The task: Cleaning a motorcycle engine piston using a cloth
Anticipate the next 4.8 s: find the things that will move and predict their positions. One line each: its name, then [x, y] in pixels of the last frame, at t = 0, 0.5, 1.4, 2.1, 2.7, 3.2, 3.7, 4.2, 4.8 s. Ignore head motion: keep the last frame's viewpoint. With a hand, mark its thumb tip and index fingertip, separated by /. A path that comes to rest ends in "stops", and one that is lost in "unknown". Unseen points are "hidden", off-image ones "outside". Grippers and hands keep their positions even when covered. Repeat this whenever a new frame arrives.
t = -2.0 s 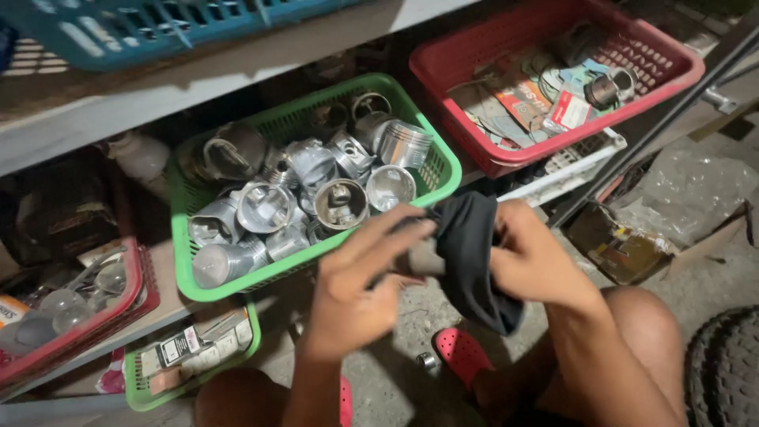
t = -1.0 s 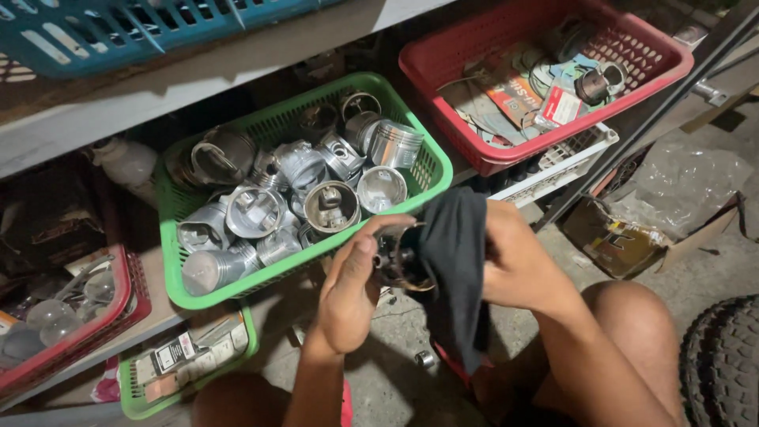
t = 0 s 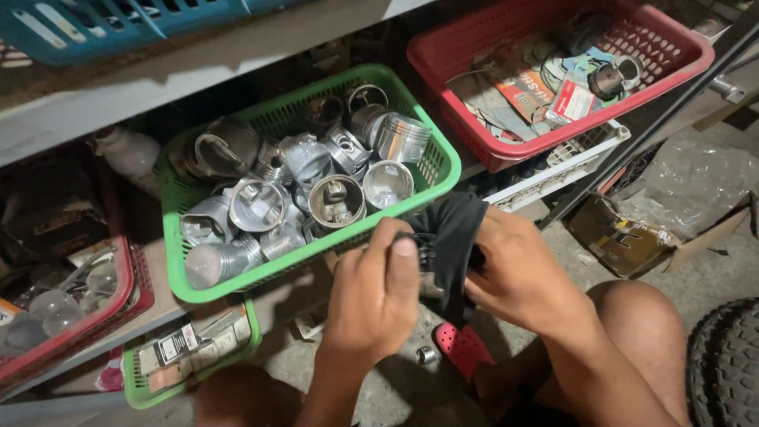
black cloth: [452, 243] [437, 294] [483, 292] [467, 265] [469, 257] [476, 351] [447, 245] [446, 310] [427, 286]
dark-crowned used piston: [417, 263] [389, 261] [348, 246] [374, 263] [434, 313] [380, 279] [396, 267] [423, 270] [397, 273]
left hand: [403, 241]/[420, 249] [341, 224]/[402, 226] [288, 215]/[361, 220] [330, 220]/[379, 240] [422, 264]/[457, 291] [332, 229]/[402, 275] [350, 241]/[401, 260] [404, 243]/[417, 255] [368, 227]/[391, 230]
right hand: [450, 268]/[444, 239] [433, 263]/[437, 285] [523, 260]/[528, 261] [507, 246]/[486, 251] [493, 252]/[492, 247] [562, 334]/[561, 324] [452, 272]/[430, 257] [445, 272]/[433, 253] [435, 292]/[425, 240]

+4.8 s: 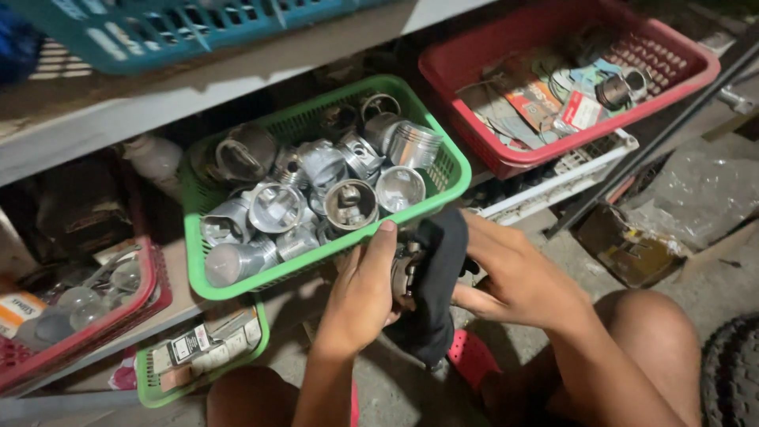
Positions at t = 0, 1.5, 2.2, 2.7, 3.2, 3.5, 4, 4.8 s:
black cloth: [436, 285] [432, 250] [438, 277] [432, 265] [432, 300] [433, 276] [427, 318] [409, 336]
dark-crowned used piston: [407, 273] [406, 253] [399, 264] [400, 272] [386, 262] [413, 270] [401, 270] [378, 296]
left hand: [380, 227]/[402, 231] [408, 248]/[418, 228] [385, 242]/[424, 234] [373, 246]/[415, 238] [359, 244]/[397, 231] [397, 253]/[418, 242] [383, 251]/[395, 241] [356, 261]/[368, 238]
right hand: [445, 290]/[435, 240] [429, 271]/[435, 267] [443, 266]/[432, 263] [444, 269]/[440, 270] [434, 279]/[422, 258] [434, 276]/[438, 263] [428, 287]/[435, 288] [401, 334]/[411, 337]

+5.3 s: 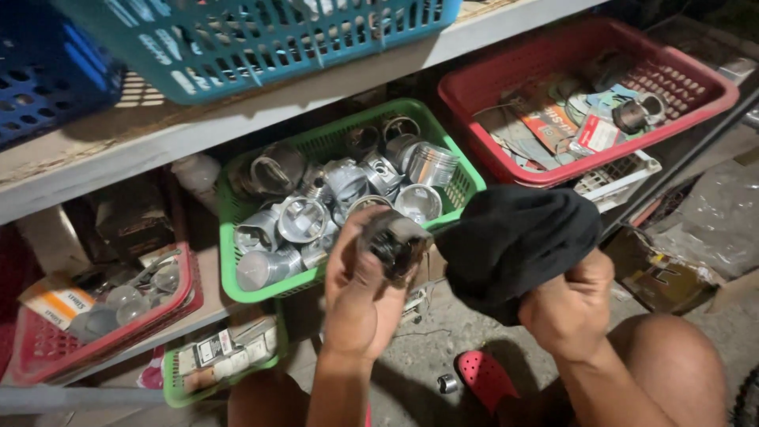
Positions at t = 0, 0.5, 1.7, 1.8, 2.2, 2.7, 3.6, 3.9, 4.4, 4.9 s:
black cloth: [516, 247] [444, 242] [444, 273] [469, 271] [456, 264] [513, 249] [474, 249] [470, 267] [467, 327] [545, 251]
dark-crowned used piston: [395, 243] [407, 281] [421, 267] [434, 273] [408, 270] [555, 198] [434, 252] [423, 260] [396, 290] [431, 314]
left hand: [372, 261]/[390, 210] [440, 278]/[402, 232] [441, 292]/[405, 218] [449, 302]/[419, 216] [433, 294]/[433, 229] [459, 316]/[459, 296] [445, 287]/[427, 213] [453, 290]/[438, 239] [440, 296]/[414, 270] [467, 342]/[416, 262]
right hand: [538, 254]/[530, 265] [431, 302]/[425, 252] [454, 267]/[445, 239] [477, 250]/[468, 243] [440, 332]/[433, 288] [542, 226]/[577, 185] [445, 288]/[487, 227] [458, 286]/[510, 256] [517, 297]/[497, 280] [644, 214]/[611, 191]

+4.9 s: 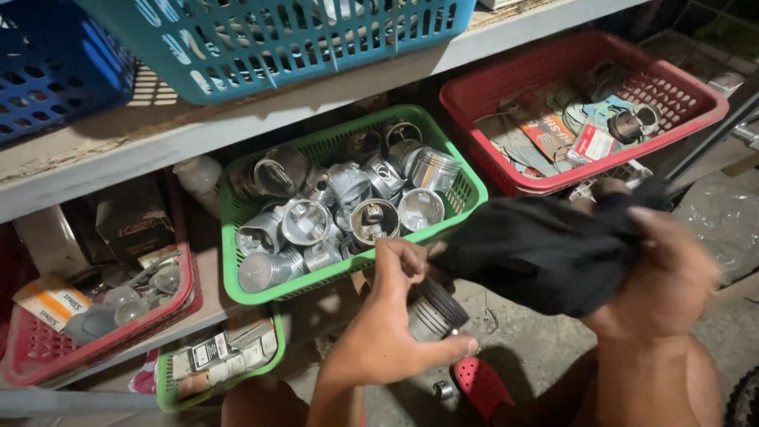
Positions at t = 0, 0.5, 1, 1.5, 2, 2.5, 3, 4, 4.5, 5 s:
black cloth: [546, 251] [432, 283] [436, 308] [465, 256] [519, 253] [453, 304] [457, 258] [401, 322] [372, 269] [422, 346]
dark-crowned used piston: [433, 313] [404, 283] [391, 274] [401, 287] [422, 255] [432, 276] [443, 299] [444, 251] [412, 177] [390, 136]
left hand: [470, 341]/[418, 261] [437, 334]/[393, 263] [382, 274]/[427, 254] [389, 269]/[432, 273] [444, 270]/[418, 216] [453, 293]/[447, 221] [470, 336]/[444, 258] [398, 292]/[414, 227] [379, 233]/[347, 214] [418, 317]/[401, 291]
right hand: [643, 215]/[611, 193] [415, 344]/[426, 246] [434, 358]/[426, 323] [502, 230]/[487, 203] [587, 225]/[569, 211] [455, 308]/[441, 281] [502, 268]/[474, 272] [427, 284]/[431, 229] [379, 196]/[419, 174] [375, 151]/[401, 168]

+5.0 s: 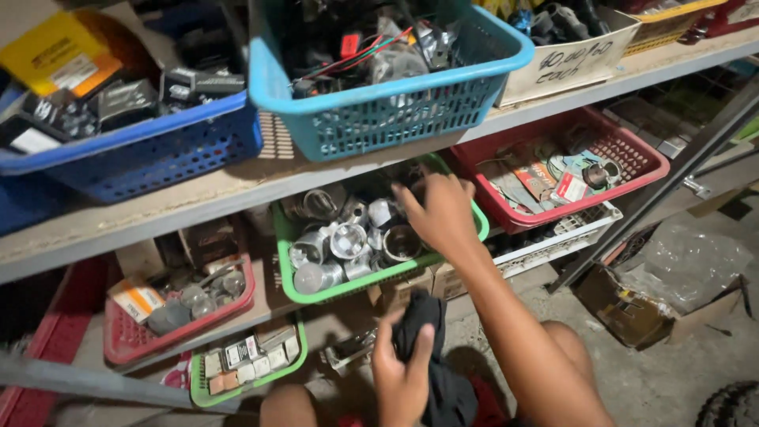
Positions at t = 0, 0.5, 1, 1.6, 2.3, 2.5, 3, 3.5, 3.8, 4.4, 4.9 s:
black cloth: [433, 356] [512, 306] [586, 325] [580, 310] [577, 274] [582, 271] [454, 332] [436, 333] [429, 294] [448, 297] [433, 287]
tarnished tan piston: [575, 140] [575, 140] [575, 140] [577, 152] [571, 172] [533, 213] [393, 306] [390, 314] [384, 294] [351, 302] [390, 279]
left hand: [431, 330]/[415, 310] [496, 312]/[498, 294] [609, 167]/[600, 152] [577, 165]/[588, 134] [581, 190]/[571, 167] [531, 232]/[509, 188] [358, 296]/[392, 275] [353, 307]/[392, 275] [366, 296]/[382, 254] [334, 297]/[347, 268] [375, 284]/[400, 263]
right hand: [397, 192]/[416, 206] [505, 324]/[508, 296] [626, 320]/[606, 319] [611, 310]/[597, 302] [617, 267]/[594, 249] [657, 298]/[646, 294] [506, 321]/[497, 283] [487, 312]/[467, 305] [453, 287]/[474, 292] [535, 259]/[507, 268] [419, 336]/[428, 323]

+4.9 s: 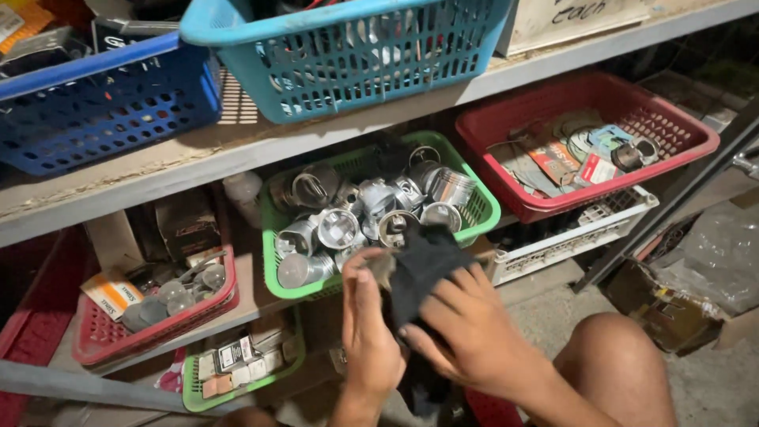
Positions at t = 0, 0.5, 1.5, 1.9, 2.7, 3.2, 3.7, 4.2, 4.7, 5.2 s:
black cloth: [425, 279] [421, 303] [441, 332] [433, 304] [441, 308] [443, 331] [446, 316] [456, 287] [447, 327] [448, 316]
tarnished tan piston: [379, 270] [391, 281] [414, 261] [404, 264] [430, 276] [405, 268] [425, 266] [416, 265] stops
left hand: [361, 275]/[390, 253] [387, 288]/[398, 284] [414, 283]/[409, 241] [387, 279]/[392, 233] [419, 298]/[431, 250] [415, 305]/[397, 238] [429, 309]/[419, 251] [430, 313]/[414, 237] [438, 316]/[411, 245] [439, 307]/[399, 236]
right hand: [409, 330]/[418, 317] [414, 337]/[399, 334] [445, 281]/[445, 248] [442, 289]/[455, 281] [427, 312]/[448, 269] [446, 297]/[438, 269] [440, 298]/[450, 285] [458, 287]/[452, 268] [439, 309]/[450, 268] [449, 290]/[445, 268]

